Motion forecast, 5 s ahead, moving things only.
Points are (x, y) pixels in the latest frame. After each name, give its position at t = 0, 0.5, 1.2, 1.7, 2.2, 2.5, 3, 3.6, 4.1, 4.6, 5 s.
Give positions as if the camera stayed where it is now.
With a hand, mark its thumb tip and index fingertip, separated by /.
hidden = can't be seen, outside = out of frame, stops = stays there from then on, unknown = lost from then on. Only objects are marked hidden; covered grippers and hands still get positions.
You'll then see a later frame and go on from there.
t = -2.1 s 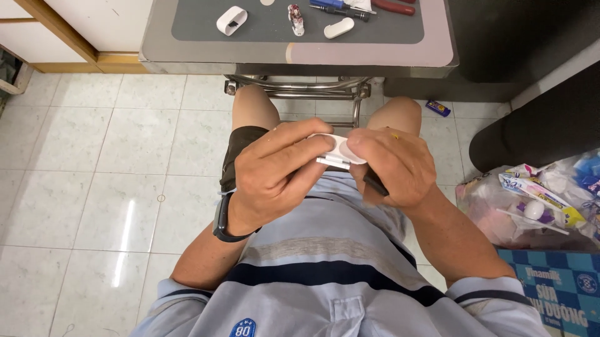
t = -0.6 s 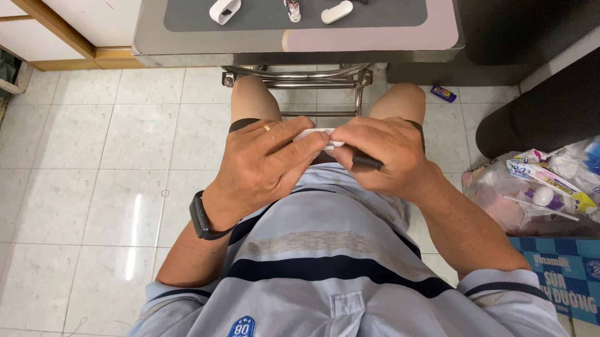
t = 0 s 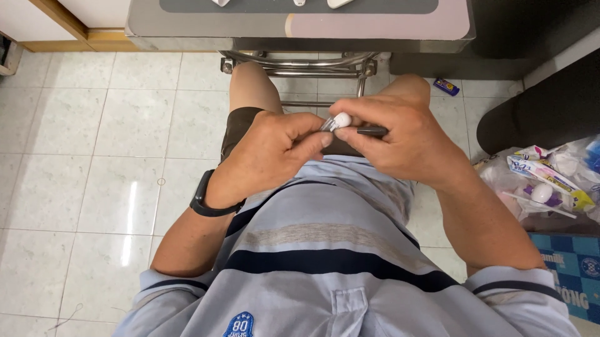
black iFixit pry tool: (371, 131) (372, 116) (366, 138) (377, 111) outside outside outside stops
white earbud case lid shell: (338, 3) (338, 3) (338, 3) (338, 3) (338, 3) (338, 3) outside outside outside outside outside
white inner lid liner: (339, 122) (332, 121) (319, 125) (310, 117) (206, 13) outside outside outside outside outside outside
small metal hinge: (328, 124) (323, 119) (312, 130) (302, 121) (199, 16) outside outside outside outside outside outside
left hand: (329, 137)/(320, 151) (329, 132)/(339, 134) (317, 141)/(329, 121) (311, 132)/(323, 114) (202, 24)/(213, 18) outside outside outside outside outside outside
right hand: (338, 123)/(335, 121) (334, 118)/(324, 97) (371, 148)/(361, 136) (344, 114)/(340, 83) outside outside outside outside outside outside outside

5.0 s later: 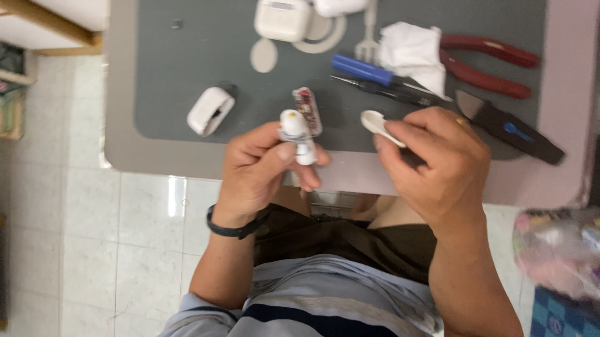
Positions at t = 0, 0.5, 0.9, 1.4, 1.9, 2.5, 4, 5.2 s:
white earbud case lid shell: (384, 130) (375, 135) (375, 135) (375, 135) (375, 135) (375, 135) (375, 135) (380, 149)
white inner lid liner: (299, 136) (295, 135) (300, 138) (299, 135) (302, 150) (298, 141) (458, 125) (410, 133)
small metal hinge: (290, 138) (285, 138) (289, 144) (290, 141) (288, 152) (287, 146) (257, 125) (264, 130)
left hand: (293, 148)/(311, 149) (287, 146)/(308, 140) (293, 151)/(318, 147) (292, 154)/(309, 121) (302, 165)/(306, 130) (288, 155)/(298, 117) (247, 127)/(246, 130) (367, 157)/(366, 144)
right hand: (387, 127)/(388, 130) (396, 231)/(386, 225) (366, 155)/(367, 136) (300, 161)/(297, 135) (313, 160)/(304, 145) (303, 164)/(307, 132) (475, 135)/(468, 121) (425, 130)/(421, 126)

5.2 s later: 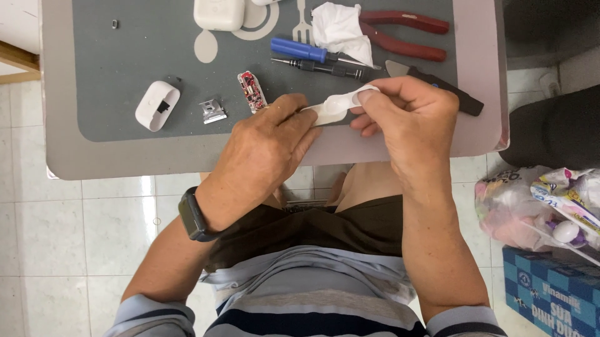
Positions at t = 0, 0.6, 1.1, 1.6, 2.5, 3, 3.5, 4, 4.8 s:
white earbud case lid shell: (323, 115) (318, 121) (322, 134) (328, 126) (328, 128) (335, 125) (332, 127) (332, 122) (330, 135)
white inner lid liner: (349, 99) (329, 140) (324, 141) (330, 134) hidden hidden hidden (333, 131) hidden
left hand: (314, 126)/(312, 114) (318, 123)/(311, 99) (330, 113)/(331, 120) (336, 152)/(323, 111) (327, 136)/(328, 121) (326, 147)/(325, 110) (326, 146)/(325, 115) (327, 144)/(325, 109) (329, 148)/(328, 121)
right hand: (361, 93)/(357, 91) (346, 122)/(343, 111) (347, 124)/(344, 106) (360, 114)/(354, 106) (355, 115)/(344, 110) (359, 113)/(349, 104) (351, 114)/(344, 104) (353, 114)/(344, 102) (337, 137)/(345, 122)

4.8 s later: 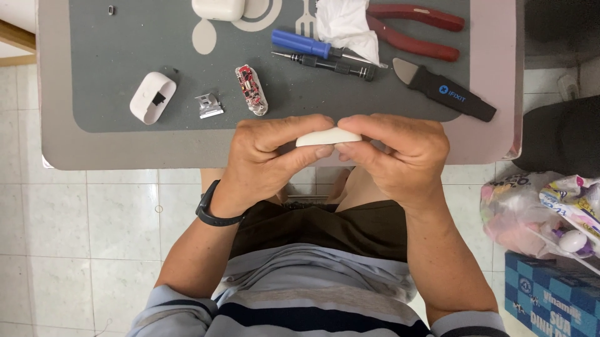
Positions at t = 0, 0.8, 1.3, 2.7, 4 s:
white earbud case lid shell: (329, 138) (342, 131) (345, 131) (359, 121) (362, 130)
white inner lid liner: hidden (344, 132) (347, 132) (360, 121) (362, 136)
left hand: (327, 152)/(327, 123) (331, 130)/(332, 155) (333, 140)/(345, 134) (356, 120)/(337, 159) (366, 139)/(366, 124)
right hand: (337, 140)/(345, 125) (349, 140)/(354, 108) (363, 133)/(354, 111) (366, 115)/(353, 100) (382, 119)/(387, 104)

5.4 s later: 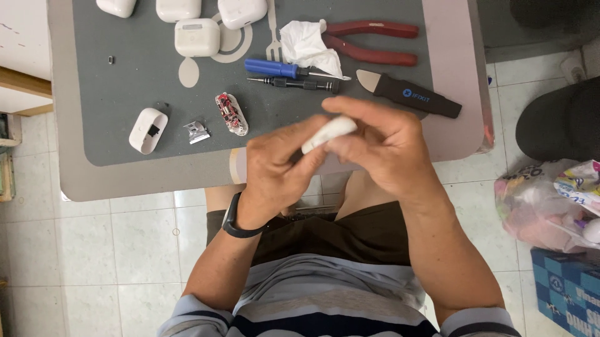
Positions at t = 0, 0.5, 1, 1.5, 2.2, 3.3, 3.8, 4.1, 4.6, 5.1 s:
white earbud case lid shell: (328, 134) (336, 151) (332, 156) (315, 142) (304, 148) (310, 149) (304, 141) (305, 145) (305, 142) (325, 144)
white inner lid liner: hidden hidden hidden (315, 148) (305, 150) (310, 151) (303, 143) (304, 147) (304, 142) (325, 151)
left hand: (327, 146)/(330, 117) (331, 166)/(333, 132) (325, 165)/(332, 141) (306, 146)/(308, 123) (298, 145)/(311, 121) (299, 134)/(318, 119) (288, 122)/(311, 116) (290, 128)/(308, 118) (309, 145)/(310, 128) (325, 156)/(321, 128)
right hand: (331, 144)/(326, 105) (331, 160)/(335, 131) (331, 162)/(335, 139) (331, 145)/(324, 131) (313, 146)/(310, 154) (319, 140)/(303, 138) (308, 142)/(292, 130) (319, 142)/(301, 129) (324, 139)/(310, 127) (327, 151)/(324, 128)

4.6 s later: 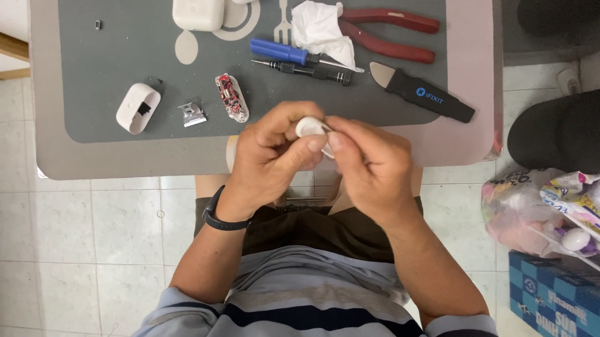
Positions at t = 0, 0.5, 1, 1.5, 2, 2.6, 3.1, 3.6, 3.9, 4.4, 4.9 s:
white earbud case lid shell: (317, 135) (337, 140) (335, 146) (336, 148) (335, 147) (336, 144) (334, 140) (335, 123) stops
white inner lid liner: (316, 136) (337, 146) (336, 150) (336, 153) (336, 153) (337, 149) (336, 143) (336, 124) (335, 123) (334, 122) (333, 128)
left hand: (320, 139)/(324, 121) (335, 151)/(335, 122) (333, 154)/(334, 134) (336, 160)/(337, 138) (334, 157)/(337, 138) (331, 156)/(334, 131) (334, 155)/(333, 127) (327, 125)/(336, 114) (326, 126)/(335, 116) (324, 124)/(333, 117) (331, 137)/(324, 106)
right hand: (337, 134)/(323, 120) (340, 147)/(339, 122) (338, 147)/(338, 134) (364, 147)/(346, 131) (364, 144)/(346, 131) (372, 149)/(350, 124) (368, 136)/(347, 120) (377, 112)/(345, 107) (360, 118)/(342, 105) (353, 119)/(339, 105) (340, 135)/(343, 115)

